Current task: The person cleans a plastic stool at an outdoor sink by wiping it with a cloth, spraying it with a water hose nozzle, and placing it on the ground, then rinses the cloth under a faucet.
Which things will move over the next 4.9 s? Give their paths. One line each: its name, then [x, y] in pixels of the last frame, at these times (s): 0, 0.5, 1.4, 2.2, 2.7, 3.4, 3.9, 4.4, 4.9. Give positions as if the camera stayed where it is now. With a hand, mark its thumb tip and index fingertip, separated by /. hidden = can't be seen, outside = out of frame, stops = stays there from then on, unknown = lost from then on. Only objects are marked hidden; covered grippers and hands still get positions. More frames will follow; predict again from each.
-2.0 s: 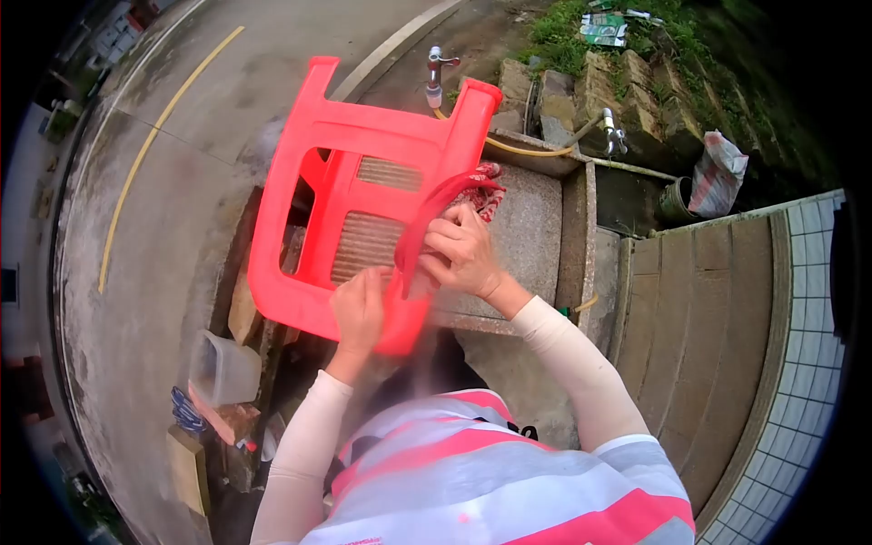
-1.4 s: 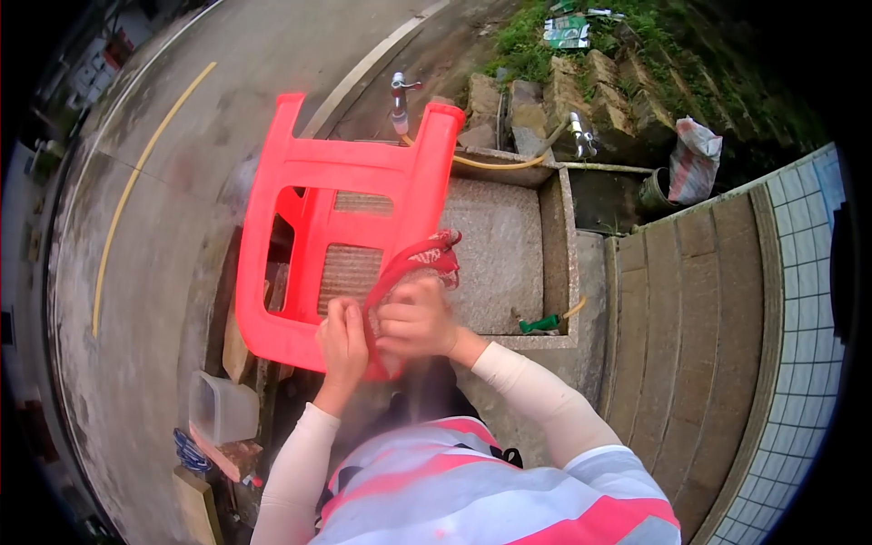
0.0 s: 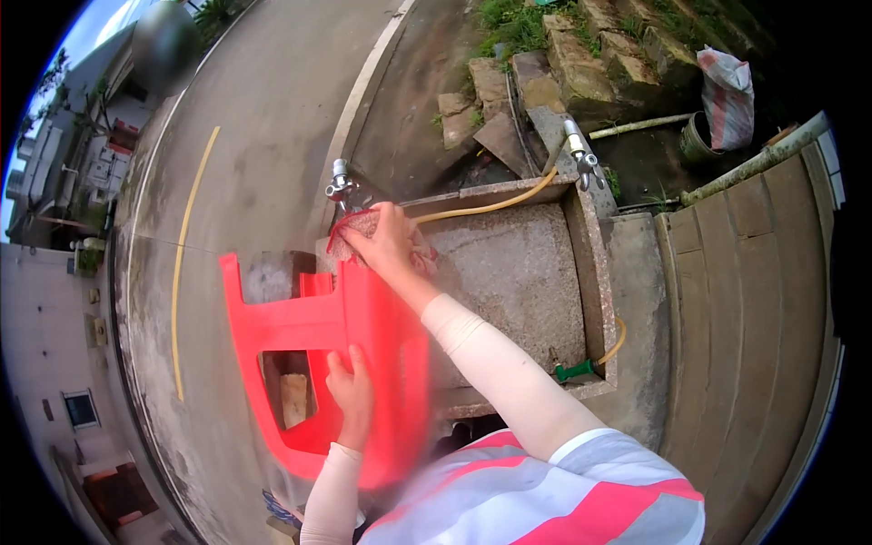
red plastic stool: [341, 368] [331, 363] [332, 364] [350, 365] [357, 364] [365, 359] [365, 353] [356, 351] [338, 352]
red and white patterned cloth: [375, 238] [392, 285] [389, 262] [401, 236] [385, 259] [434, 274] [433, 254] [420, 244] [414, 267]
right hand: [345, 234]/[375, 208] [348, 308]/[352, 274] [336, 263]/[346, 240] [363, 214]/[390, 186] [350, 284]/[389, 250] [381, 274]/[393, 260] [380, 260]/[392, 243] [365, 248]/[374, 236] [367, 258]/[375, 241]

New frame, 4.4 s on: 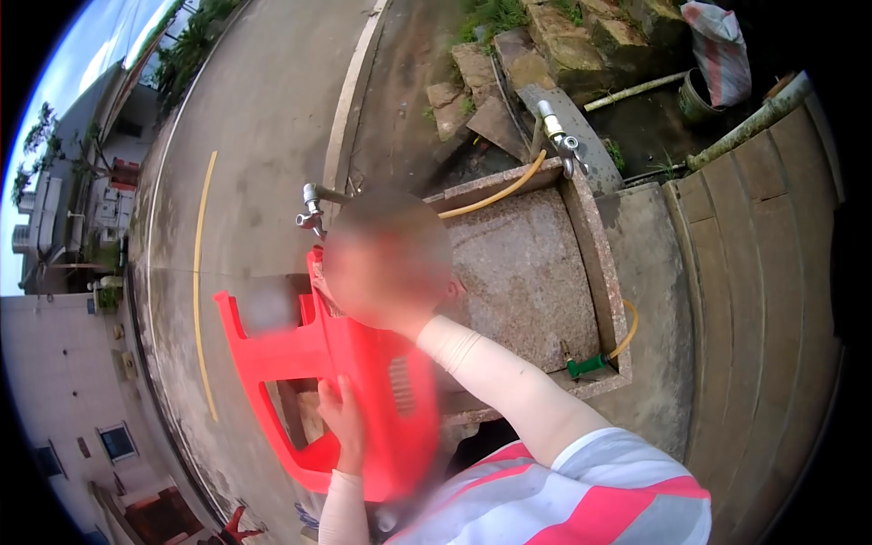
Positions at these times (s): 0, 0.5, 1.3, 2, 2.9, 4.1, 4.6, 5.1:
red plastic stool: [341, 379] [325, 382] [317, 387] [316, 384] [316, 381] [337, 378] [311, 398] [289, 432]
red and white patterned cloth: [381, 270] [377, 295] [323, 270] [360, 289] [318, 257] [378, 273] [426, 313] [314, 414]
left hand: [341, 379]/[344, 383] [343, 379]/[345, 389] [343, 378]/[339, 378] [343, 374]/[343, 390] [345, 379]/[341, 383] [335, 380]/[343, 390] [333, 386]/[335, 387] [264, 438]/[263, 435]
right hand: [326, 283]/[333, 269] [330, 292]/[336, 274] [319, 282]/[319, 272] [334, 326]/[338, 314] [306, 281]/[309, 263] [337, 272]/[343, 257] [422, 295]/[423, 289] [273, 383]/[280, 360]

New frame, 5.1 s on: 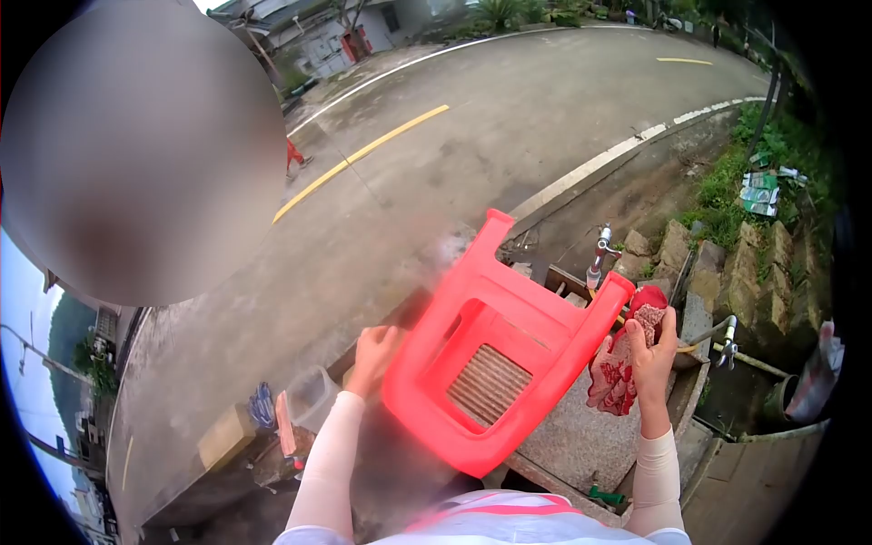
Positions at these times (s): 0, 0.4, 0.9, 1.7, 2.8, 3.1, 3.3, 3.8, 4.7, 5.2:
red plastic stool: [493, 354] [491, 352] [505, 359] [490, 370] [468, 385] [462, 409] [472, 399] stops
red and white patterned cloth: [624, 357] [567, 296] [579, 316] [607, 359] [547, 315] [558, 352] [550, 363] [558, 318] [585, 314] [589, 353]
left hand: [392, 331]/[387, 328] [407, 338]/[423, 347] [415, 345]/[431, 355] [457, 393]/[439, 395] [450, 410]/[432, 426] [461, 441]/[433, 453] [468, 445]/[445, 458] [439, 451]/[420, 462] [437, 446]/[420, 458] [427, 443]/[413, 455]
right hand: [631, 319]/[646, 312] [560, 313]/[572, 280] [574, 324]/[575, 302] [597, 362]/[615, 343] [529, 313]/[543, 293] [541, 364]/[559, 347] [537, 387]/[552, 370] [547, 319]/[560, 311] [560, 323]/[572, 306] [586, 338]/[592, 327]

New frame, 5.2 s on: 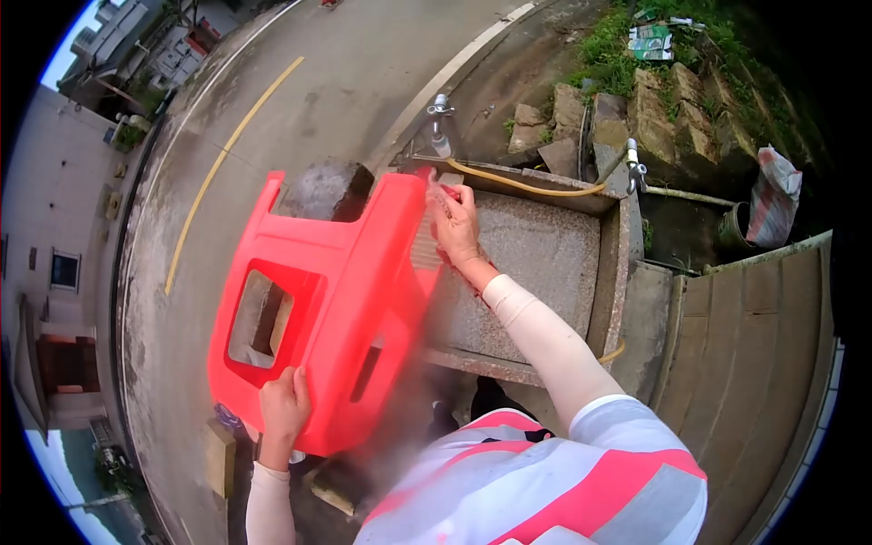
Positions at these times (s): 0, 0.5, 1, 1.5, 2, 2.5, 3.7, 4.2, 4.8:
red plastic stool: [324, 313] [320, 302] [353, 272] [388, 270] [391, 264] [399, 270] [401, 268] [410, 267] [412, 262]
red and white patterned cloth: [443, 218] [354, 248] [412, 235] [466, 291] [453, 322] [464, 259] [480, 239] stops
left hand: [301, 368]/[298, 386] [282, 351]/[297, 367] [415, 281]/[419, 294] [459, 260]/[472, 252] [426, 346]/[423, 341] [429, 341]/[423, 345] [461, 319]/[459, 317] [461, 325]/[460, 316] [466, 321]/[466, 315]
right hand: [430, 203]/[436, 190] [326, 286]/[320, 257] [385, 198]/[390, 172] [475, 311]/[468, 265] [439, 363]/[434, 337] [472, 286]/[470, 258] [481, 252]/[497, 232] stops

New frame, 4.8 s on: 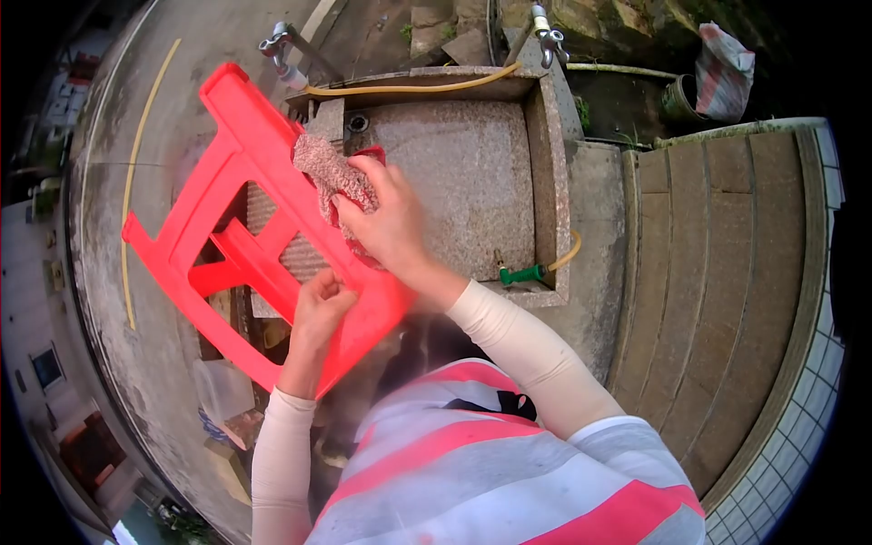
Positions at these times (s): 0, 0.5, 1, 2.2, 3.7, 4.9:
red plastic stool: [270, 238] [261, 241] [245, 282] [237, 268] [258, 260] [201, 362]
red and white patterned cloth: [338, 177] [322, 182] [315, 269] [157, 257] [177, 324] [258, 362]
left hand: [357, 285]/[356, 276] [344, 304]/[335, 279] [227, 354]/[240, 327] [215, 354]/[243, 329] [235, 341]/[253, 316] [293, 405]/[254, 402]
right hand: [341, 199]/[356, 164] [342, 211]/[340, 172] [352, 287]/[315, 273] [166, 251]/[159, 253] [194, 357]/[183, 355] [299, 372]/[277, 363]

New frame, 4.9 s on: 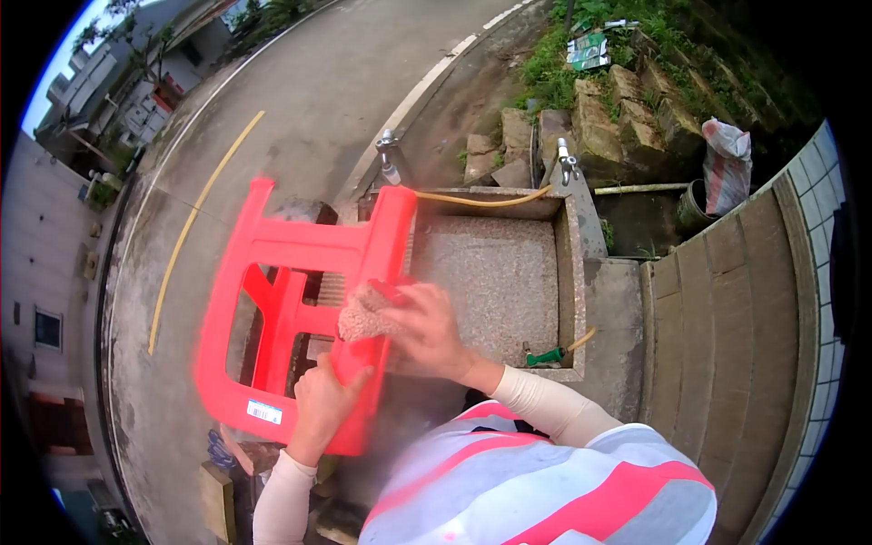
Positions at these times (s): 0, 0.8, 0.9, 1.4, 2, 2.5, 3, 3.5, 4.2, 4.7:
red plastic stool: [307, 320] [295, 339] [301, 341] [326, 316] [327, 295] [326, 289] [330, 285] [332, 282] [320, 283] [310, 291]
red and white patterned cloth: [371, 313] [331, 288] [354, 240] [397, 238] [372, 201] [405, 190] [384, 181] [428, 213] [415, 186] [391, 194]
left hand: [370, 370]/[332, 369] [352, 391]/[320, 393] [353, 395]/[321, 395] [350, 384]/[316, 373] [370, 354]/[342, 349] [372, 346]/[344, 344] [372, 341]/[344, 340] [373, 346]/[344, 343] [370, 339]/[341, 343] [369, 339]/[342, 343]
right hand: [395, 330]/[387, 313] [344, 292]/[338, 290] [367, 247]/[355, 237] [402, 246]/[396, 237] [375, 201]/[366, 198] [405, 203]/[409, 184] [379, 196]/[387, 172] [423, 201]/[420, 200] [375, 182]/[376, 179] [387, 213]/[377, 205]

